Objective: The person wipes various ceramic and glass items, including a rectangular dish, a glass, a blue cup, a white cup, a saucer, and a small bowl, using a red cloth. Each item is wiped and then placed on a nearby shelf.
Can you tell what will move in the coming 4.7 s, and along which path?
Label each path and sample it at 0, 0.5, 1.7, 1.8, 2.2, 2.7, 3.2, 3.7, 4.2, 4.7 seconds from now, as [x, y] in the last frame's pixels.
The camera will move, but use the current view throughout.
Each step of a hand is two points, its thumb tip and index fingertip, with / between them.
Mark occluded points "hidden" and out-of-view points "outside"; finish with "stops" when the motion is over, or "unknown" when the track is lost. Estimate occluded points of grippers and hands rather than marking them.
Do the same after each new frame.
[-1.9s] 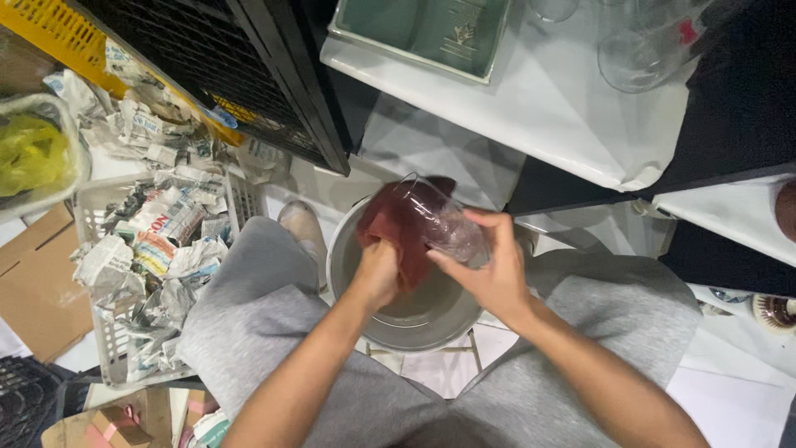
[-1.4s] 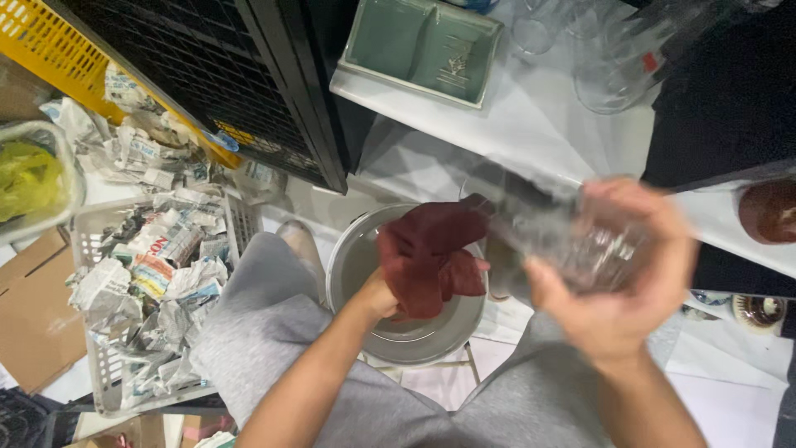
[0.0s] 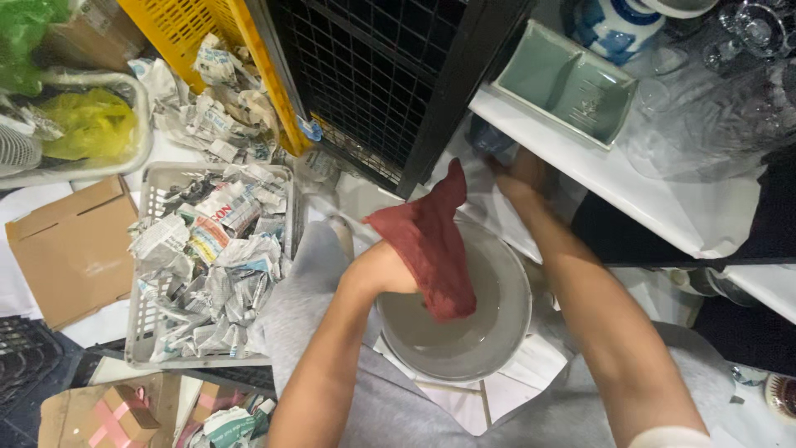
red cloth: [432, 246] [416, 230] [467, 263] [461, 258] [486, 252] [485, 258] [490, 263] [474, 245] [469, 245] [437, 280]
blue and white cup: [486, 137] [485, 144] [520, 247] [505, 244] [494, 236] [504, 238] [515, 241] [527, 245] [515, 235] [487, 274]
left hand: [436, 277]/[436, 266] [425, 267]/[427, 252] [469, 229]/[478, 225] [462, 230]/[473, 225] [464, 231]/[471, 224] [472, 234]/[478, 229] [474, 239]/[488, 233] [473, 235]/[486, 233] [456, 221]/[475, 218] [440, 237]/[464, 237]
right hand: [482, 159]/[520, 132] [486, 160]/[524, 132] [493, 289]/[541, 229] [493, 297]/[549, 238] [537, 249]/[552, 239] [503, 283]/[503, 230] [501, 286]/[502, 236] [487, 291]/[490, 265] [492, 293]/[486, 279] [520, 316]/[540, 296]

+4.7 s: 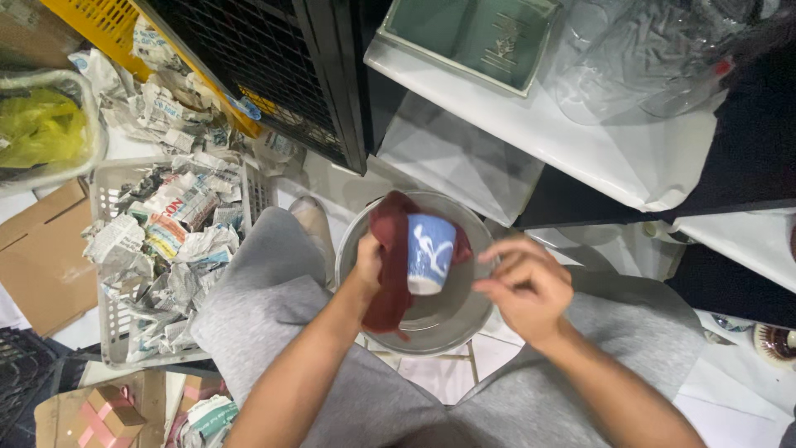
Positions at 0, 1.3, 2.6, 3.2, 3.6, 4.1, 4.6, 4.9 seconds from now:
red cloth: [391, 261] [394, 251] [395, 245] [398, 233] [394, 244] [393, 271] [389, 264] [398, 250]
blue and white cup: [430, 253] [441, 246] [440, 241] [437, 238] [448, 238] [460, 267] [459, 262] [452, 269]
left hand: [387, 216]/[416, 212] [432, 217]/[450, 213] [414, 203]/[444, 196] [376, 201]/[434, 186] [437, 235]/[439, 198] [437, 297]/[442, 241] [415, 298]/[417, 256] [415, 215]/[443, 227]
right hand: [464, 296]/[483, 271] [440, 272]/[459, 215] [438, 267]/[467, 216] [445, 265]/[462, 204] [447, 273]/[471, 204] [468, 300]/[462, 223] [461, 302]/[463, 218] [448, 302]/[459, 234]

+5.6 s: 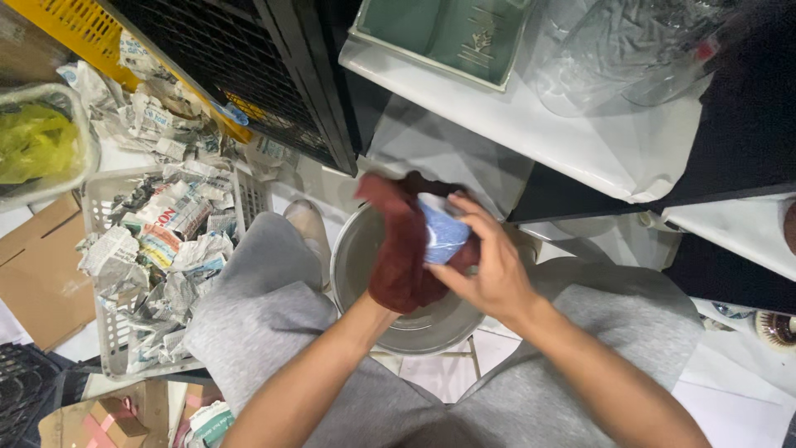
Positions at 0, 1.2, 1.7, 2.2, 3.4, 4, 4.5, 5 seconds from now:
red cloth: [398, 246] [401, 245] [398, 259] [391, 251] [382, 214] [385, 211] [388, 213] [438, 259]
blue and white cup: [443, 231] [442, 243] [443, 254] [442, 250] [450, 243] [488, 154] [499, 153] [514, 152]
left hand: [403, 210]/[439, 192] [451, 257]/[452, 207] [440, 286]/[426, 214] [443, 252]/[434, 212] [403, 208]/[413, 192] [383, 192]/[398, 179] [380, 192]/[402, 178] [426, 226]/[454, 219]
right hand: [431, 267]/[459, 218] [442, 286]/[450, 205] [445, 295]/[452, 224] [442, 295]/[443, 218] [445, 266]/[465, 218] [476, 161]/[505, 131] [483, 146]/[508, 127] [553, 261]/[555, 256]

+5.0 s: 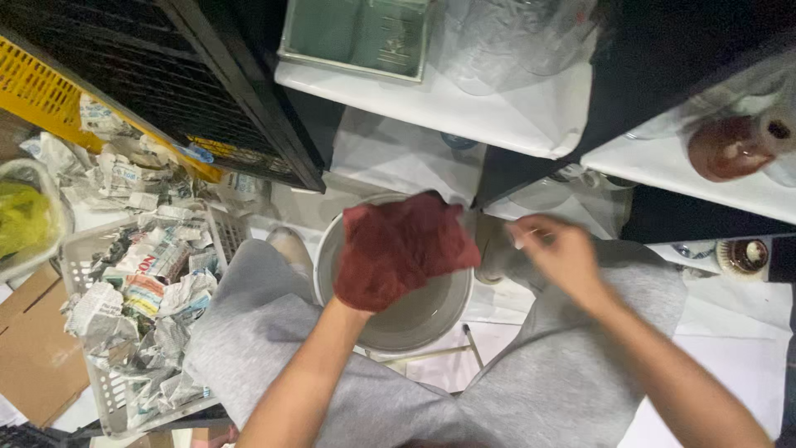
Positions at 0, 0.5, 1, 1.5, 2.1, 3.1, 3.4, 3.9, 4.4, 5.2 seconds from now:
red cloth: [402, 249] [434, 263] [420, 262] [409, 277] [386, 263] [397, 281] [396, 271] [399, 272] [403, 282] [416, 285]
white teacup with colorful motifs: hidden hidden [582, 190] [463, 273] [427, 262] [439, 259] [440, 265] [444, 260] [444, 279] [457, 268]
left hand: [384, 220]/[410, 210] [419, 225]/[464, 228] [417, 243]/[445, 234] [470, 295]/[472, 255] [426, 292]/[428, 252] [431, 301]/[442, 265] [417, 266]/[425, 252] [435, 288]/[434, 264] [438, 282]/[435, 268] [441, 301]/[451, 276]
right hand: [517, 236]/[519, 232] [590, 173]/[573, 181] [610, 198]/[598, 205] [491, 273]/[488, 286] [452, 276]/[460, 257] [430, 309]/[439, 232] [429, 312]/[433, 238] [436, 297]/[440, 228] [435, 303]/[429, 238] [448, 303]/[443, 236]

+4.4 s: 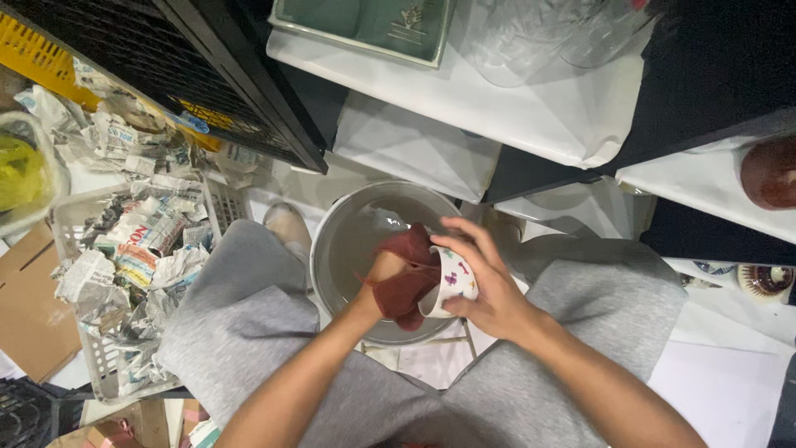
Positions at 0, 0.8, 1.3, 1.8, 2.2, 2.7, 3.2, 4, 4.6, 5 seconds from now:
red cloth: [405, 279] [419, 283] [407, 283] [406, 270] hidden hidden hidden hidden [450, 291] [442, 281]
white teacup with colorful motifs: [450, 281] [465, 270] [450, 281] [448, 277] [446, 272] [444, 266] [459, 193] hidden hidden hidden
left hand: [442, 282]/[440, 267] [444, 301]/[457, 277] [450, 290]/[454, 248] [442, 284]/[446, 242] unknown
right hand: [439, 309]/[438, 237] [452, 307]/[452, 235] [453, 299]/[440, 230] [449, 316]/[440, 238] [458, 287]/[459, 229] [446, 294]/[443, 233] [470, 223]/[478, 175] [425, 123]/[433, 108] [537, 220]/[538, 219] [593, 182]/[580, 190]

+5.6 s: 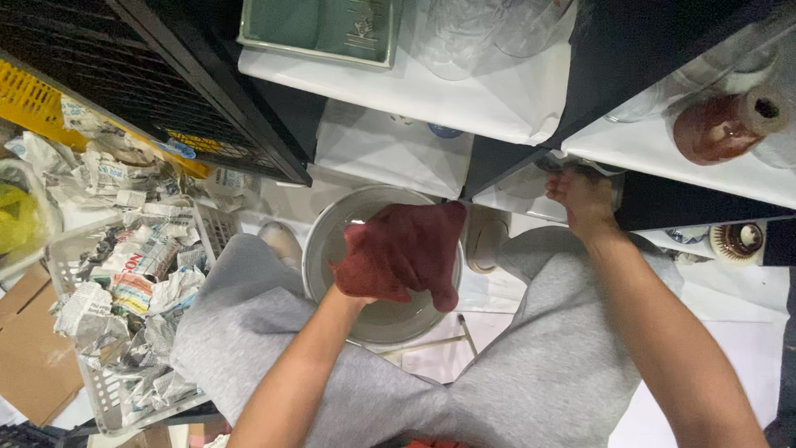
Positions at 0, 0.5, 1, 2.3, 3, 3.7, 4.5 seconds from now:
red cloth: [400, 253] [333, 219] [354, 219] [387, 247] [376, 252] [387, 251] [388, 238]
white cup with silver base: hidden [508, 239] [433, 236] [417, 246] [418, 223] [424, 238] [413, 226]
left hand: [417, 277]/[424, 256] [365, 225]/[373, 204] [361, 215]/[369, 205] [423, 259]/[415, 252] [407, 241]/[413, 237] [407, 249]/[411, 240] [397, 234]/[398, 219]
right hand: [567, 168]/[559, 169] [538, 246]/[531, 245] [463, 237]/[467, 224] [426, 225]/[427, 223] [435, 215]/[432, 202] [438, 228]/[429, 211] [425, 228]/[421, 204]

